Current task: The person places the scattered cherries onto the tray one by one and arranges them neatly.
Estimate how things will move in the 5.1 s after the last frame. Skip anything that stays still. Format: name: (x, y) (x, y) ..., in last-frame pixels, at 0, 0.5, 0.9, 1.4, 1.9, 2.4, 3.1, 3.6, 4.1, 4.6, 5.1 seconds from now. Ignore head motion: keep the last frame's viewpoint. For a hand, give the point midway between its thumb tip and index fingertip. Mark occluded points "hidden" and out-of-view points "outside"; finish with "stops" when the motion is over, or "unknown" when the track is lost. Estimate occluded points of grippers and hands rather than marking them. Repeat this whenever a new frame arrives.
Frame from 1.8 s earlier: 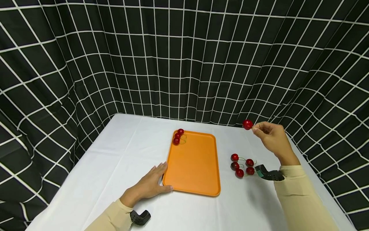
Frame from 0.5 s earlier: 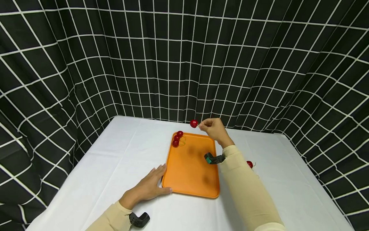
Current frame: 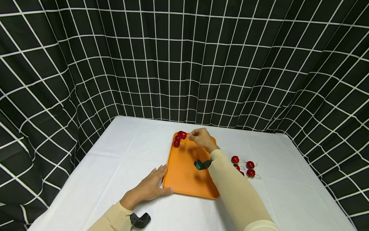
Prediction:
red cherry: (183, 135) (178, 145) (176, 149) stops
right hand: (192, 138) (187, 147) (186, 150) (185, 150) (193, 143) (208, 128) (250, 123) (266, 144) (261, 158) (253, 172) (250, 176)

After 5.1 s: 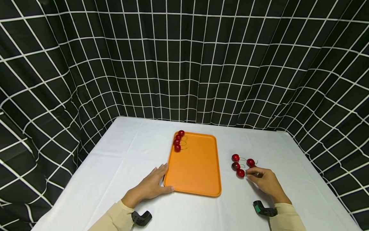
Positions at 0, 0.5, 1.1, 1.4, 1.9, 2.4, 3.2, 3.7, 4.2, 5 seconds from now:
red cherry: (240, 173) (240, 172) (246, 162) (248, 151) (234, 139) (211, 134) (187, 138) (178, 146) (176, 154) (174, 153)
right hand: (250, 174) (250, 176) (255, 165) (258, 154) (244, 142) (220, 137) (196, 140) (187, 148) (185, 155) (183, 155)

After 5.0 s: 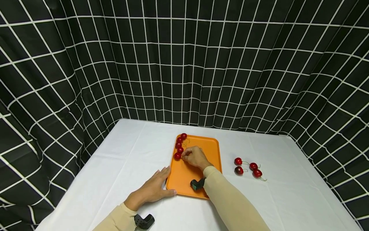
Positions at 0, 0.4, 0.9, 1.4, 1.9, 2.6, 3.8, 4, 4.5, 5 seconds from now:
red cherry: (257, 173) (257, 173) (257, 173) (257, 173) (257, 173) (257, 173) (262, 170) (263, 165) (248, 146) (224, 139)
right hand: (186, 158) (188, 157) (205, 144) (235, 140) (269, 151) (268, 177) (272, 175) (273, 170) (258, 150) (234, 143)

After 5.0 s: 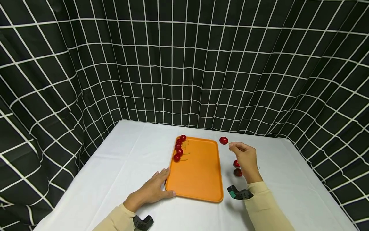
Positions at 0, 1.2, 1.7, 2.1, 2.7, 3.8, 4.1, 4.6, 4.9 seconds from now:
red cherry: (224, 141) (180, 156) (176, 161) (175, 164) (175, 169) (175, 164) stops
right hand: (234, 144) (190, 158) (186, 163) (184, 164) (184, 168) (184, 166) (194, 155) (233, 138) (252, 142)

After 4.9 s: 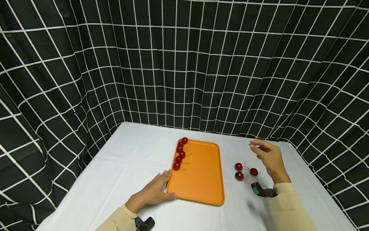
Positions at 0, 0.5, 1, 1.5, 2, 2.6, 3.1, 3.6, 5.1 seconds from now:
dark red cherry: (239, 176) (239, 176) (239, 176) (240, 176) (242, 165) (235, 149) (217, 148) (200, 152) (175, 173)
right hand: (254, 144) (256, 161) (248, 172) (248, 176) (251, 164) (244, 149) (226, 148) (208, 151) (183, 172)

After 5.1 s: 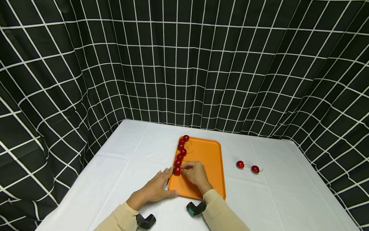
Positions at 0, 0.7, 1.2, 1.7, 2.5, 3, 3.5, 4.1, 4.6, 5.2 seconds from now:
red cherry: (255, 169) (255, 169) (255, 169) (255, 169) (255, 169) (255, 169) (254, 169) (261, 161) (263, 150) (241, 144)
right hand: (184, 170) (185, 169) (197, 157) (234, 144) (267, 161) (264, 170) (262, 171) (269, 163) (273, 154) (250, 146)

